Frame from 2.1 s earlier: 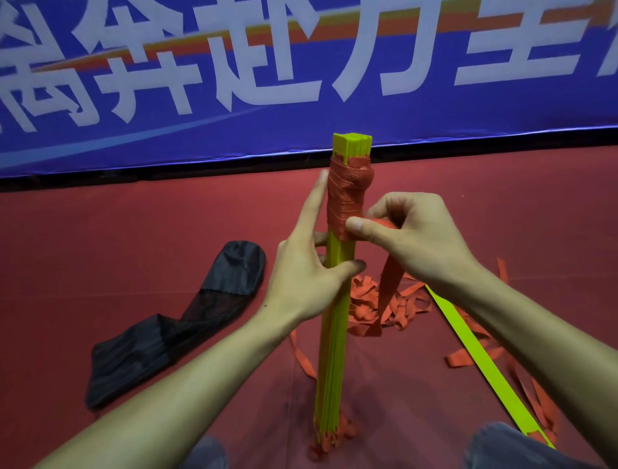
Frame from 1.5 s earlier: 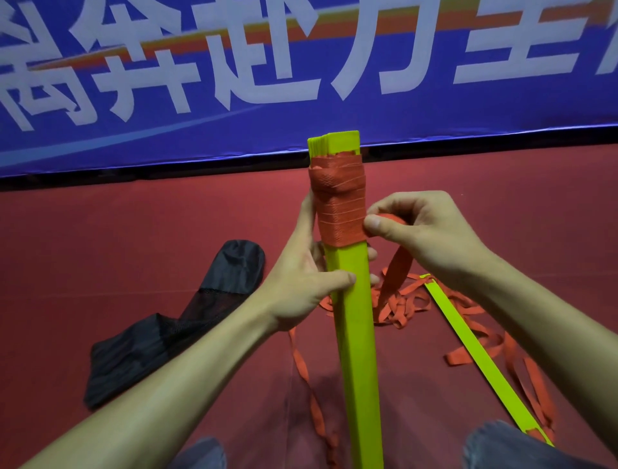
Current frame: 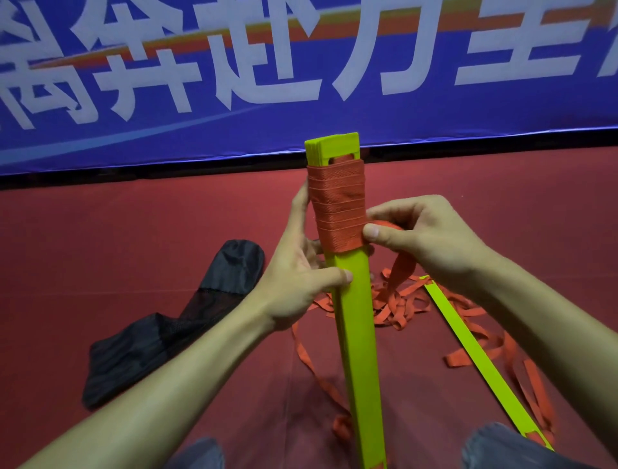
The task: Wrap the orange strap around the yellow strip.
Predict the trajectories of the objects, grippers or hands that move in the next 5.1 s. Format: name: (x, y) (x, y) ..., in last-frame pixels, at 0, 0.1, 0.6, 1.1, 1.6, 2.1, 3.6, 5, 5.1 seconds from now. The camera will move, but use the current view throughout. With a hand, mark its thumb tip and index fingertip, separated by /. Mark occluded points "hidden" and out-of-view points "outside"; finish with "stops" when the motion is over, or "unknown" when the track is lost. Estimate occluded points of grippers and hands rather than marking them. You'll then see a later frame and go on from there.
bundle of yellow strips: (353, 298) (353, 302) (348, 276) (343, 290) (353, 296) (344, 285) (352, 294) (356, 292) (360, 275)
orange strap: (346, 227) (344, 232) (350, 216) (335, 219) (345, 224) (346, 221) (349, 216) (357, 216) (365, 211)
left hand: (353, 276)/(330, 175) (352, 287)/(335, 181) (375, 265)/(320, 163) (351, 254)/(309, 169) (352, 280)/(335, 182) (378, 270)/(317, 167) (376, 262)/(314, 154) (370, 268)/(313, 161) (385, 274)/(327, 159)
right hand: (364, 232)/(352, 225) (359, 241)/(339, 239) (339, 228)/(367, 237) (358, 216)/(370, 223) (361, 228)/(351, 226) (340, 233)/(356, 242) (349, 221)/(362, 230) (360, 224)/(373, 238) (353, 219)/(381, 235)

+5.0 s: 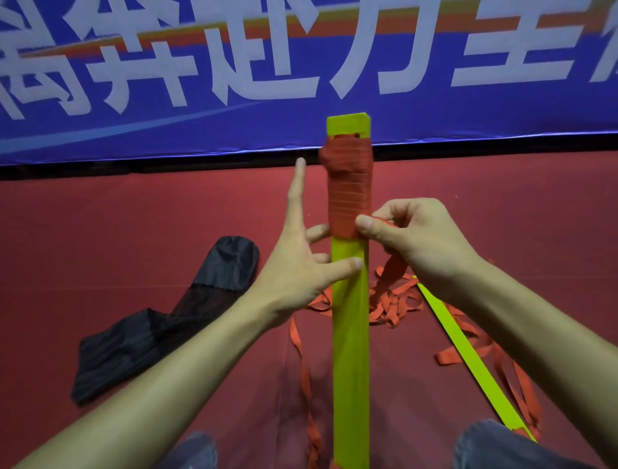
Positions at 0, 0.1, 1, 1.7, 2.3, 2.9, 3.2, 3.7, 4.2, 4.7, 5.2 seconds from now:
bundle of yellow strips: (351, 288) (355, 271) (340, 288) (355, 270) (340, 274) (359, 278) (357, 282) (350, 256) (352, 280) (352, 284) (346, 257)
orange strap: (352, 213) (360, 207) (345, 219) (355, 208) (340, 217) (352, 212) (352, 217) (351, 203) (347, 215) (347, 227) (357, 207)
left hand: (364, 265)/(310, 156) (379, 271)/(324, 155) (348, 266)/(326, 160) (377, 266)/(320, 158) (355, 261)/(322, 167) (360, 271)/(337, 174) (353, 277)/(344, 181) (373, 255)/(321, 150) (360, 260)/(323, 164) (357, 283)/(348, 179) (365, 261)/(335, 153)
right hand: (355, 220)/(368, 234) (348, 215)/(376, 232) (364, 219)/(368, 221) (355, 214)/(371, 227) (366, 217)/(367, 217) (375, 217)/(370, 216) (368, 223)/(344, 232) (342, 218)/(364, 225) (365, 216)/(384, 221) (355, 232)/(351, 256) (345, 221)/(365, 233)

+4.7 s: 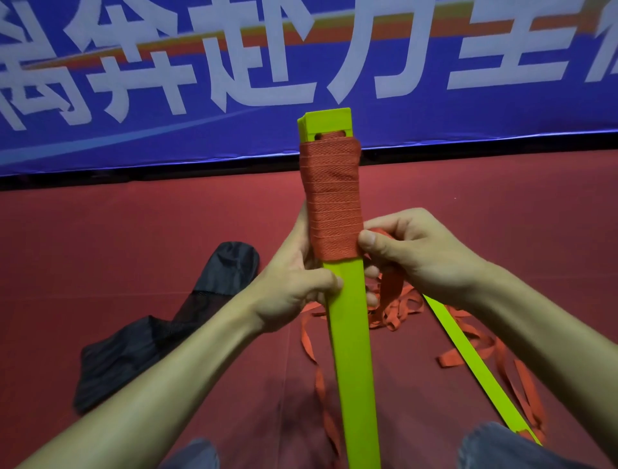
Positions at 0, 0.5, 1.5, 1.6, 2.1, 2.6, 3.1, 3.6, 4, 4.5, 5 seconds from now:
bundle of yellow strips: (348, 288) (342, 262) (351, 289) (353, 289) (337, 269) (350, 287) (349, 286) (335, 263) (342, 276) (346, 282) (345, 261)
orange strap: (342, 232) (352, 212) (346, 231) (347, 221) (342, 218) (343, 219) (343, 220) (343, 216) (338, 219) (337, 229) (346, 210)
left hand: (353, 287)/(342, 185) (361, 265)/(328, 160) (345, 288)/(344, 193) (358, 276)/(322, 176) (361, 269)/(318, 170) (358, 271)/(327, 182) (360, 274)/(337, 181) (362, 267)/(323, 165) (361, 276)/(320, 184) (348, 293)/(351, 212) (374, 267)/(315, 159)
right hand: (350, 237)/(347, 260) (340, 226)/(360, 237) (357, 237)/(352, 257) (361, 228)/(358, 242) (347, 226)/(359, 234) (362, 224)/(369, 228) (350, 224)/(348, 241) (339, 230)/(356, 232) (362, 220)/(367, 218) (347, 232)/(339, 252) (333, 226)/(366, 239)

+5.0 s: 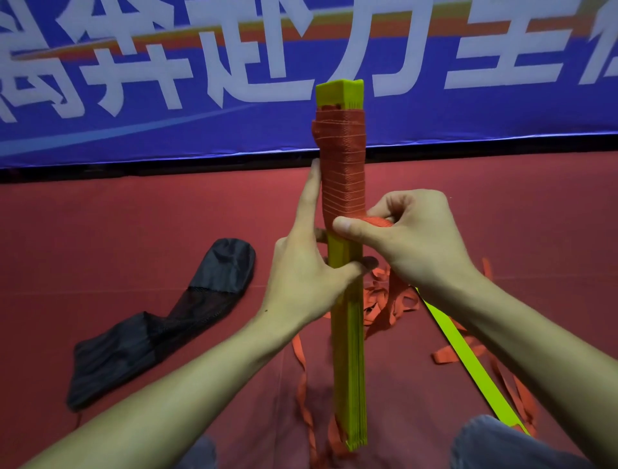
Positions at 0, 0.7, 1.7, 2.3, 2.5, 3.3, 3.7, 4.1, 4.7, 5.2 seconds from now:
bundle of yellow strips: (346, 256) (350, 269) (337, 248) (348, 262) (357, 263) (350, 260) (328, 255) (346, 262) (350, 250) (338, 263)
orange strap: (348, 205) (348, 214) (340, 199) (345, 205) (353, 206) (350, 200) (337, 208) (346, 208) (350, 200) (339, 216)
left hand: (374, 262)/(317, 154) (358, 271)/(330, 170) (367, 257)/(311, 152) (362, 270)/(323, 177) (372, 283)/(338, 188) (384, 267)/(321, 163) (346, 255)/(321, 165) (355, 266)/(332, 179) (379, 259)/(322, 151) (350, 262)/(325, 170)
right hand: (334, 221)/(367, 235) (364, 219)/(369, 220) (346, 204)/(358, 213) (365, 210)/(378, 216) (375, 215)/(372, 211) (347, 214)/(371, 228) (355, 216)/(367, 223) (362, 213)/(373, 219) (349, 213)/(370, 220) (354, 225)/(370, 224)

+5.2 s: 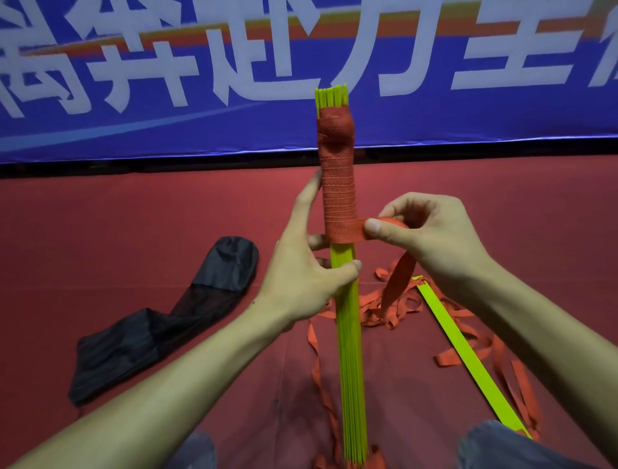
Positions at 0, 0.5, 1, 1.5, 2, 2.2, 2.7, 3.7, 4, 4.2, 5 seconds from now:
bundle of yellow strips: (344, 263) (361, 270) (353, 260) (342, 270) (356, 271) (355, 273) (348, 255) (354, 266) (356, 251) (348, 250) (358, 268)
orange strap: (346, 215) (353, 216) (360, 209) (343, 217) (351, 218) (347, 218) (355, 210) (351, 213) (357, 196) (355, 199) (358, 216)
left hand: (356, 262)/(332, 168) (358, 272)/(347, 183) (386, 274)/(335, 167) (360, 271)/(326, 176) (358, 283)/(357, 203) (356, 280)/(348, 185) (372, 266)/(328, 168) (358, 279)/(344, 178) (392, 272)/(328, 161) (376, 265)/(329, 161) (378, 291)/(345, 196)
right hand: (361, 224)/(377, 224) (370, 225)/(360, 222) (350, 226)/(379, 242) (368, 221)/(374, 226) (367, 225)/(351, 226) (365, 225)/(358, 240) (342, 221)/(369, 229) (365, 220)/(356, 245) (355, 207)/(380, 229) (348, 213)/(369, 230) (374, 220)/(386, 228)

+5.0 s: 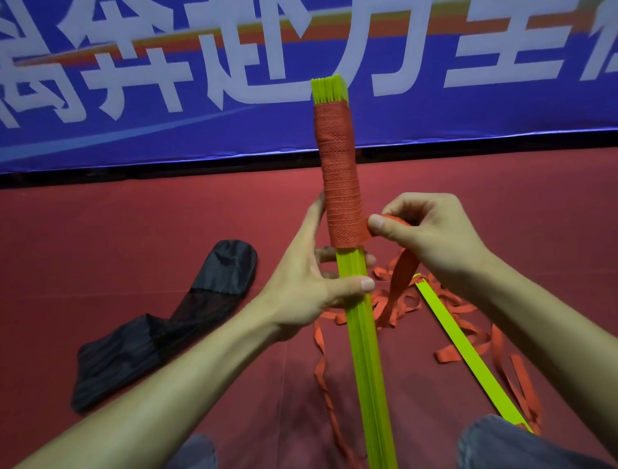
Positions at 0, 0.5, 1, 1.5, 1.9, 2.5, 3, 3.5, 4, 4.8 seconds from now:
bundle of yellow strips: (352, 268) (360, 267) (342, 262) (347, 266) (351, 268) (354, 251) (344, 263) (359, 263) (354, 249) (351, 262)
orange strap: (351, 217) (353, 217) (350, 211) (347, 215) (350, 221) (361, 204) (344, 213) (351, 213) (359, 194) (352, 210)
left hand: (372, 290)/(338, 197) (375, 289)/(348, 192) (376, 275)/(323, 171) (368, 281)/(334, 191) (362, 287)/(347, 197) (377, 267)/(336, 167) (356, 271)/(323, 181) (359, 279)/(346, 188) (388, 270)/(332, 165) (368, 280)/(338, 194)
right hand: (366, 220)/(378, 228) (365, 224)/(361, 241) (332, 229)/(366, 238) (364, 221)/(380, 233) (352, 226)/(341, 235) (343, 220)/(377, 229) (361, 217)/(380, 222) (367, 222)/(349, 232) (349, 208)/(375, 227) (371, 218)/(384, 225)

